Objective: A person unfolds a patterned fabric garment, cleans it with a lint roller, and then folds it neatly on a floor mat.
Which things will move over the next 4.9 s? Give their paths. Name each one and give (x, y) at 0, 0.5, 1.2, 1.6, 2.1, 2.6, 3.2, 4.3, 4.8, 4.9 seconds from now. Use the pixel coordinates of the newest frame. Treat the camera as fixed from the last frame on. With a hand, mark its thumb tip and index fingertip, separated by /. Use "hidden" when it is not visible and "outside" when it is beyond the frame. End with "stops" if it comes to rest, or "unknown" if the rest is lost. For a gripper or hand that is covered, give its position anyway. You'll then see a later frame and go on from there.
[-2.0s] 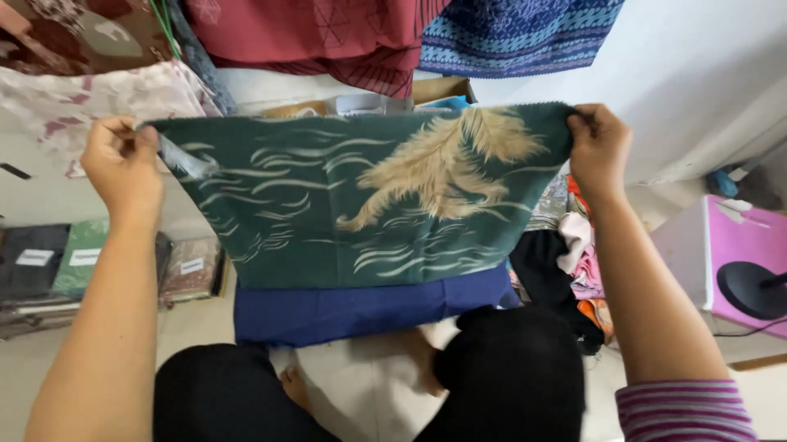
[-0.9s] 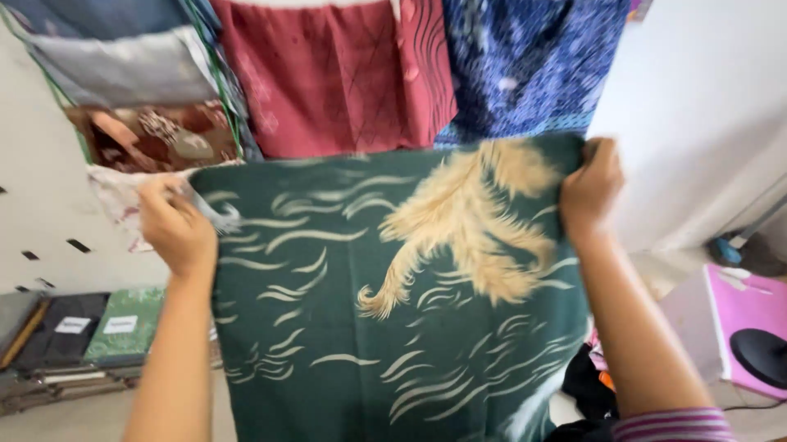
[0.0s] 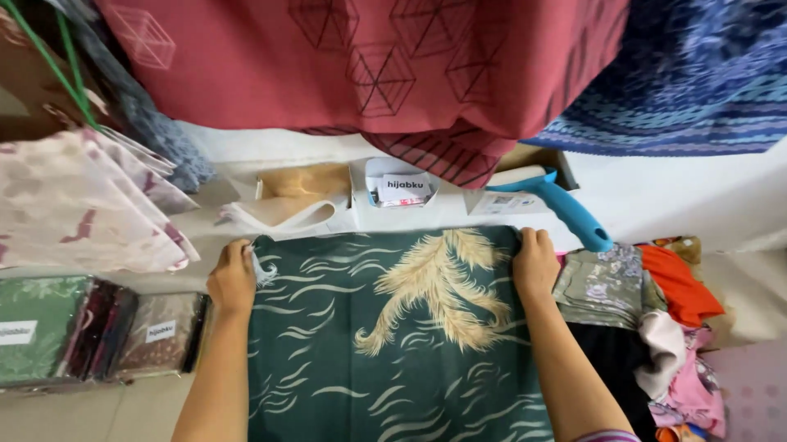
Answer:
green feather-patterned scarf: (391, 344) (391, 349) (388, 369) (389, 361) stops
blue-handled lint roller: (547, 196) (547, 196) (547, 196) (547, 196) (535, 194) (478, 284) (302, 366) (373, 287) (548, 283) (536, 285)
left hand: (246, 248)/(245, 246) (353, 277)/(350, 260) (322, 306)/(306, 283) (231, 370)/(224, 342) (247, 371)/(231, 356) (252, 362)/(239, 372) (242, 377)/(226, 376) (279, 310)/(268, 285) stops
right hand: (530, 239)/(526, 235) (377, 283)/(377, 271) (420, 314)/(424, 282) (523, 332)/(527, 306) (539, 199)/(556, 179) (524, 306)/(518, 273) (333, 361)/(311, 355) (401, 286)/(379, 278) (582, 293)/(567, 275) (574, 295)/(559, 274)

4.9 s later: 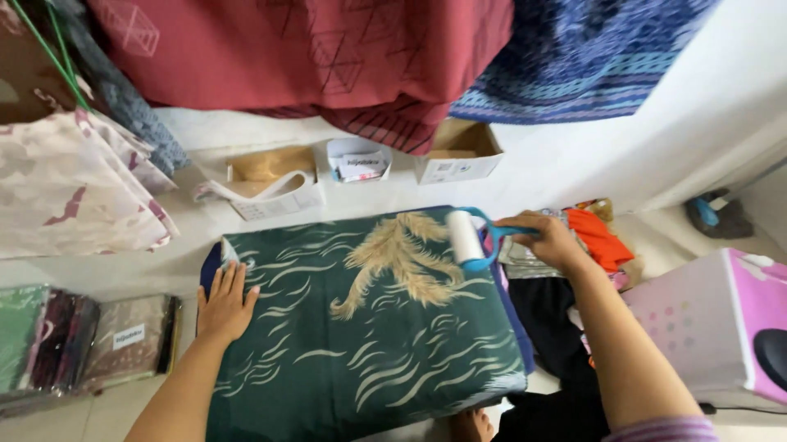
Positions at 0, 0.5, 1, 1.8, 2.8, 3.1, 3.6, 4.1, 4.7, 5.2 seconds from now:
green feather-patterned scarf: (363, 319) (363, 319) (363, 319) (370, 313) (369, 306) (372, 312) (377, 357) (380, 359) (379, 352) (374, 357)
blue-handled lint roller: (482, 236) (481, 135) (485, 161) stops
left hand: (257, 286)/(242, 267) (225, 280)/(208, 262) (231, 281)/(220, 262) (241, 253)/(223, 246) (228, 246)/(217, 243) (214, 253)/(202, 247) (196, 403)/(212, 393) (214, 388)/(226, 372) (231, 316)/(221, 320) (219, 318)/(211, 318)
right hand: (511, 238)/(498, 222) (497, 169)/(498, 136) (537, 147)/(514, 143) (473, 221)/(479, 205) (461, 221)/(460, 210) (479, 207)/(477, 200) (533, 329)/(519, 320) (530, 332)/(509, 331) (482, 293)/(471, 275) (484, 290)/(488, 284)

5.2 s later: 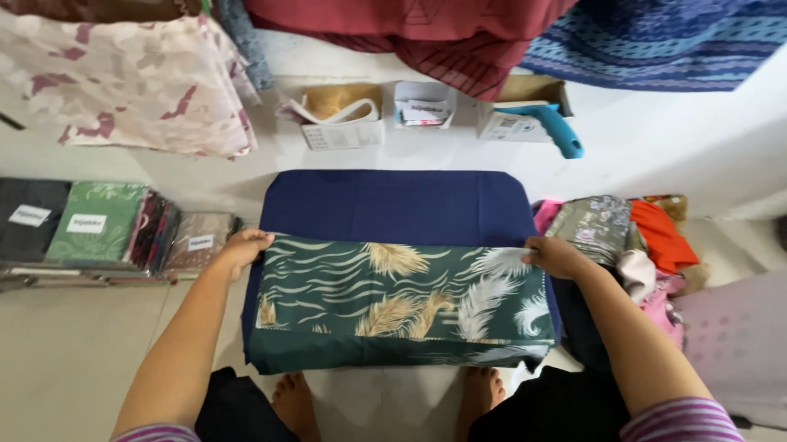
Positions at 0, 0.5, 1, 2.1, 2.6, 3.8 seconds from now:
green feather-patterned scarf: (402, 302) (402, 309) (415, 322) (400, 272) (401, 260) (401, 259)
left hand: (274, 237)/(267, 236) (268, 254)/(264, 249) (174, 253)/(169, 243) (278, 190)/(271, 186) (271, 183)/(265, 179) (307, 220)/(303, 193)
right hand: (521, 259)/(526, 256) (545, 267)/(541, 263) (662, 255)/(653, 247) (491, 218)/(498, 195) (510, 184)/(514, 178) (508, 215)/(515, 193)

